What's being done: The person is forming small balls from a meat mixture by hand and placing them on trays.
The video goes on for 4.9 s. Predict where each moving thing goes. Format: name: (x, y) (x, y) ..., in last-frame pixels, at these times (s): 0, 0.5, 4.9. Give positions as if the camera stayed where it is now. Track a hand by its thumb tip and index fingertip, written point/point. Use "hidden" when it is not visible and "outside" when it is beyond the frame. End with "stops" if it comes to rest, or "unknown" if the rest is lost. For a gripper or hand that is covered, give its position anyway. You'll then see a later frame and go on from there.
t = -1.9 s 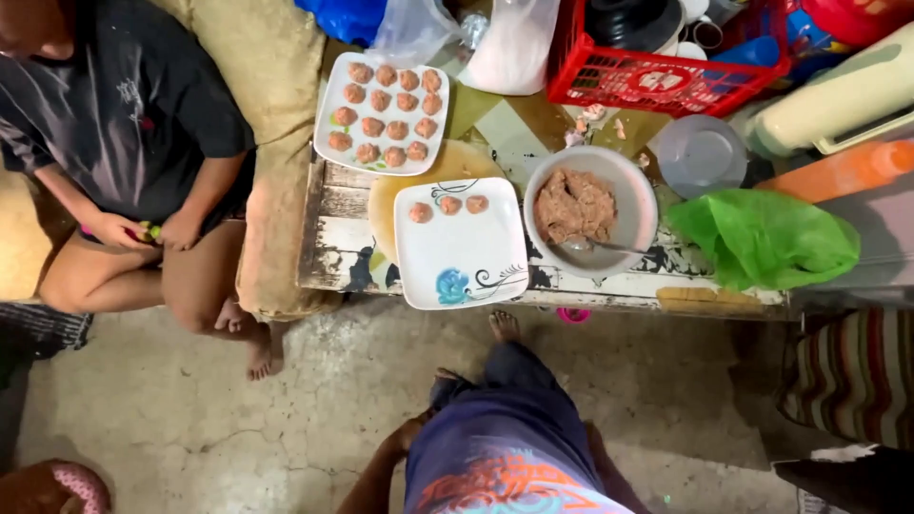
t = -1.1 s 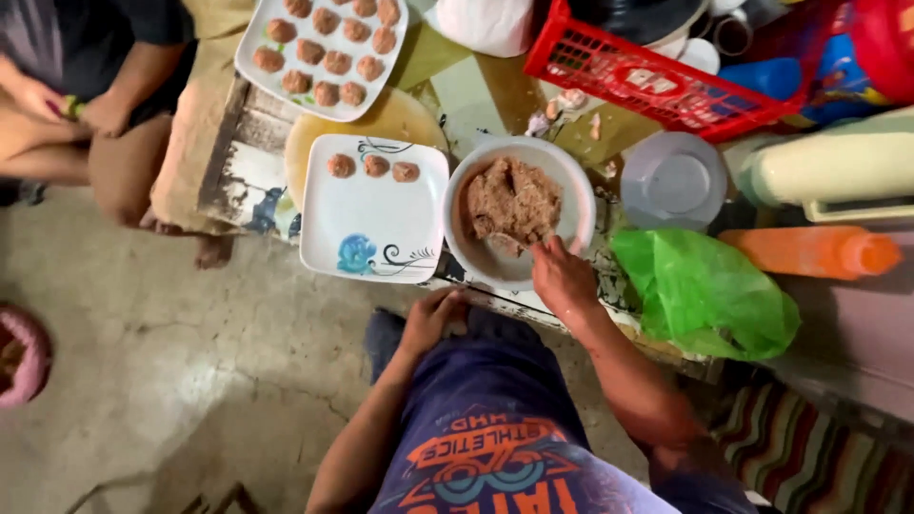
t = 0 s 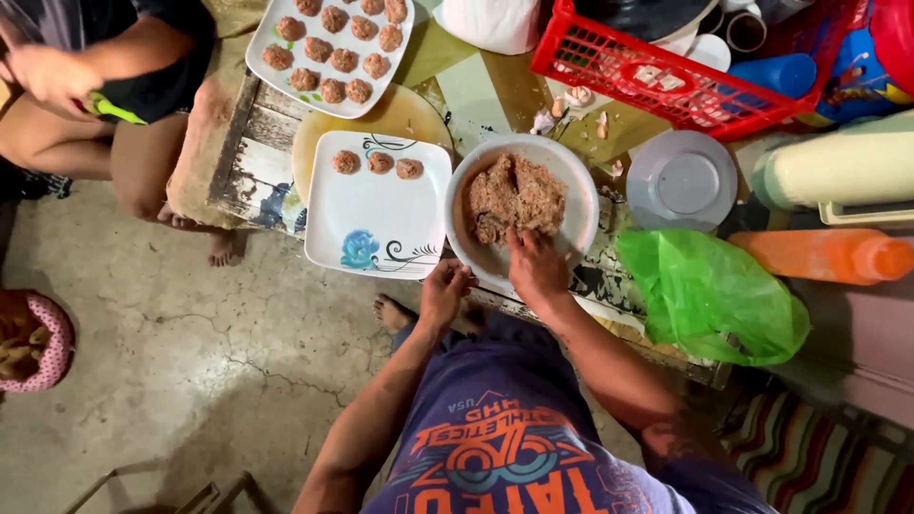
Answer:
left hand: (466, 267)/(466, 267) (463, 267)/(463, 266) (387, 412)/(360, 400)
right hand: (511, 255)/(508, 236) (520, 263)/(516, 255) (447, 229)/(435, 195)

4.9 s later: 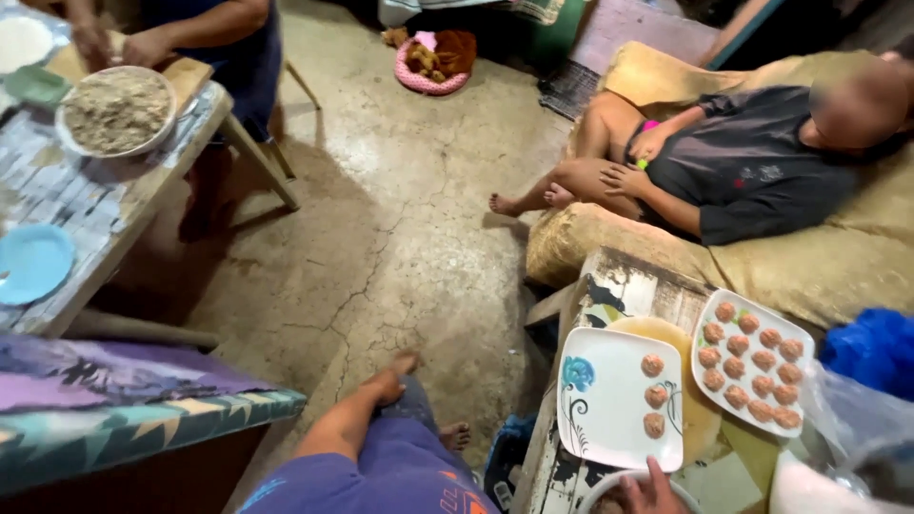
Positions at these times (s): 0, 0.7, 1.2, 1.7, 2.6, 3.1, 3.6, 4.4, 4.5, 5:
left hand: (406, 385)/(415, 355) (463, 381)/(505, 396) (277, 239)/(281, 240) (143, 186)/(159, 173) (362, 290)/(352, 281) (468, 399)/(464, 391) (601, 495)/(606, 480) (620, 513)/(625, 503) outside/(632, 502) outside/(643, 500)
right hand: (627, 478)/(650, 462) (430, 463)/(431, 460) outside/(473, 509) unknown

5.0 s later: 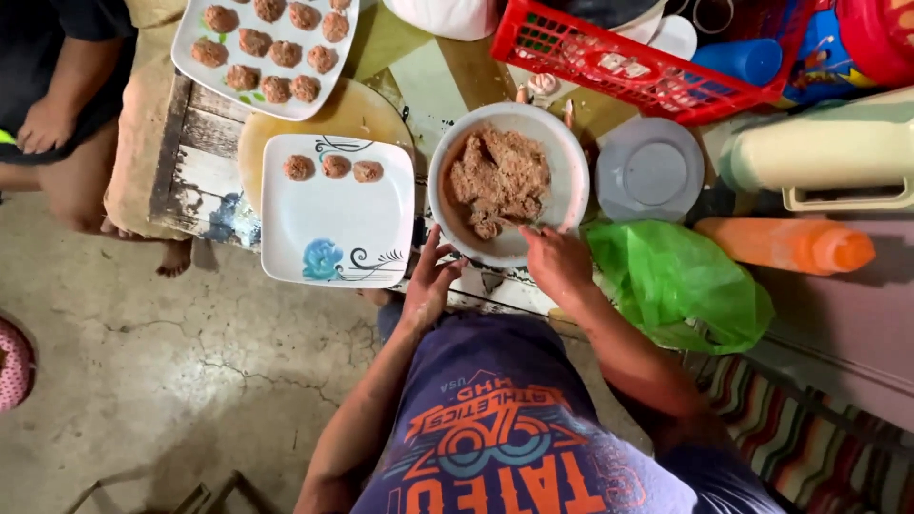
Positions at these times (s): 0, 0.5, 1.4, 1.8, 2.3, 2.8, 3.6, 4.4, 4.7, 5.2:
metal spoon: (514, 226) (499, 228) (446, 253) (416, 277) (429, 255) (453, 267) (522, 206) (434, 268) (422, 255) (402, 252)
raw meatball: (486, 227) (479, 221) (425, 243) (387, 271) (369, 258) (425, 271) (379, 244) (409, 271) (402, 259) (375, 264)
left hand: (456, 268)/(434, 227) (449, 273)/(431, 228) (377, 199)/(443, 167) (336, 223)/(398, 184) (304, 217)/(407, 183) (367, 206)/(489, 205) (312, 228)/(371, 184) (337, 217)/(431, 196) (340, 231)/(404, 192) (296, 235)/(361, 180)
right hand: (537, 246)/(521, 230) (520, 242)/(507, 235) (482, 278)/(461, 259) (451, 297)/(435, 285) (468, 271)/(462, 263) (492, 267)/(487, 266) (543, 219)/(538, 215) (463, 281)/(441, 270) (463, 280)/(438, 263) (433, 274)/(412, 253)

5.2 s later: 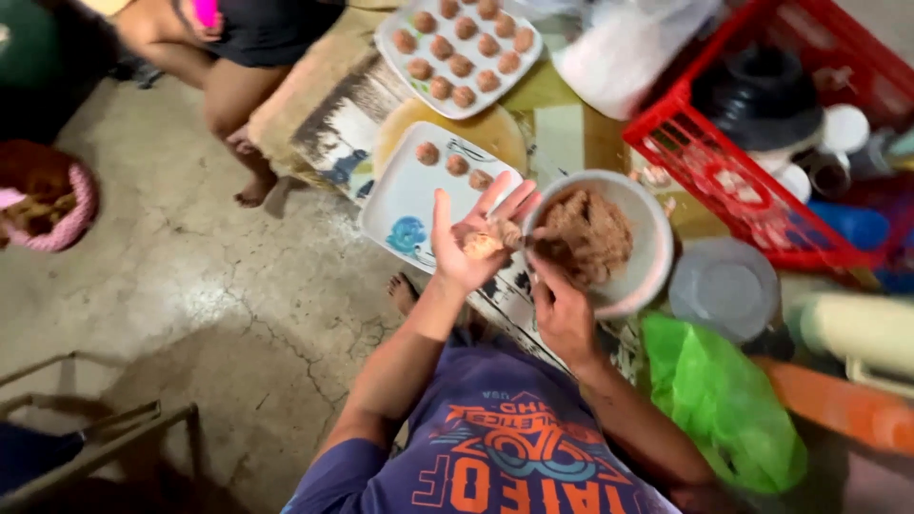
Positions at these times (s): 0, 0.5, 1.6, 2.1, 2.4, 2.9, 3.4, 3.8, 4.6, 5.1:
metal spoon: (517, 240) (486, 243) (470, 197) (488, 207) (481, 215) (478, 245) (511, 230) (561, 227) (557, 212) (553, 231)
raw meatball: (481, 244) (474, 229) (459, 185) (475, 194) (472, 202) (456, 240) (457, 239) (306, 99) (466, 251) (535, 215)
left hand: (433, 192)/(505, 173) (301, 254)/(317, 221) outside outside outside (397, 215)/(441, 201) (415, 191)/(475, 175) (217, 56)/(249, 1) (464, 208)/(489, 187) (580, 236)/(550, 134)
right hand: (534, 270)/(524, 244) (508, 269)/(490, 248) (494, 214)/(476, 209) (506, 225)/(489, 215) (505, 235)/(487, 223) (507, 269)/(493, 249) (528, 273)/(523, 248) (569, 268)/(574, 237) (565, 248)/(553, 232) (560, 271)/(543, 260)

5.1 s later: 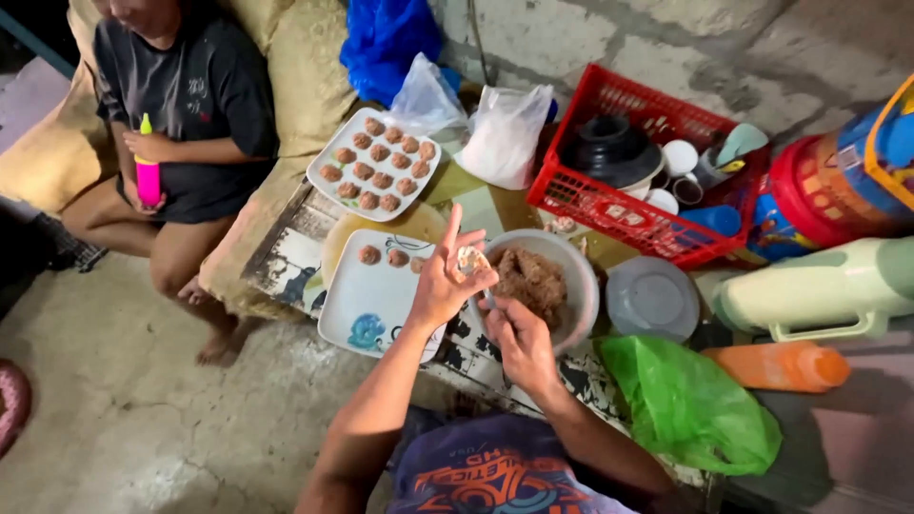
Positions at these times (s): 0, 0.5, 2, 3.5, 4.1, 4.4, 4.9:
metal spoon: (480, 278) (505, 284) (454, 304) (466, 282) (442, 297) (447, 300) (431, 276)
raw meatball: (460, 268) (432, 267) (429, 306) (449, 302) (427, 295) (431, 290) (411, 307)
left hand: (499, 275)/(452, 205) (470, 258)/(420, 206) (399, 309)/(465, 228) (386, 256)/(454, 229) (390, 256)/(440, 234) (365, 262)/(410, 225) (359, 275)/(408, 243)
right hand: (496, 310)/(479, 305) (527, 314)/(516, 290) (472, 325)/(461, 305) (503, 300)/(489, 292) (476, 307)/(463, 299) (466, 313)/(454, 296) (474, 301)/(455, 284)

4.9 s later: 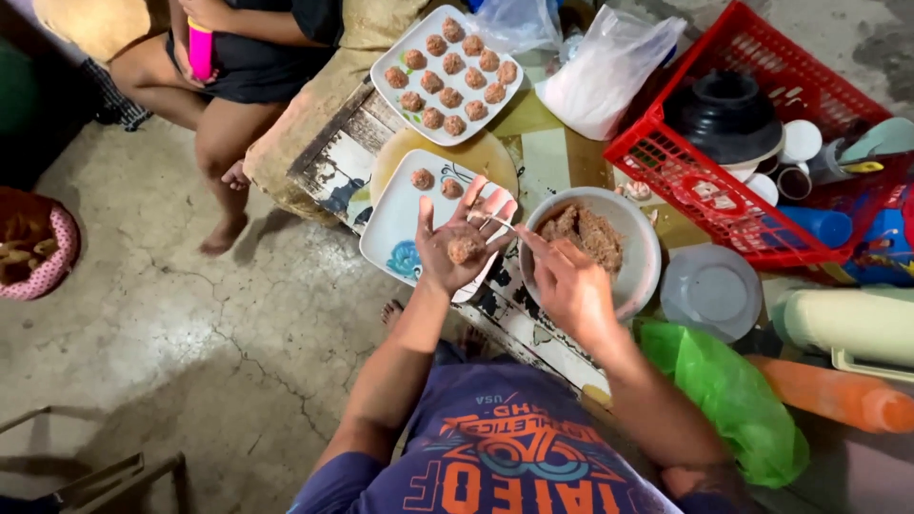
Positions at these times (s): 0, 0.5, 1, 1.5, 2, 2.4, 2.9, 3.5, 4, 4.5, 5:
metal spoon: (500, 223) (515, 261) (500, 273) (503, 212) (492, 203) (484, 207) (450, 194) (518, 238) (551, 244) (548, 251) (549, 260)
raw meatball: (464, 247) (491, 250) (474, 271) (492, 215) stops
left hand: (420, 203)/(479, 180) (438, 217)/(486, 199) (429, 221)/(496, 210) (320, 226)/(364, 221) (271, 205)/(301, 206) (259, 201)/(276, 202) (292, 294)/(285, 311) (298, 258)/(298, 265) (330, 265)/(327, 272) (365, 313)/(356, 326) (391, 345)/(389, 357)
right hand: (540, 260)/(525, 236) (526, 289)/(517, 264) (527, 289)/(511, 276) (514, 227)/(509, 215) (506, 225)/(504, 208) (493, 231)/(489, 214) (444, 225)/(455, 203) (502, 256)/(514, 238) (552, 275)/(554, 250) (555, 264)/(547, 250) (559, 260)/(560, 269)

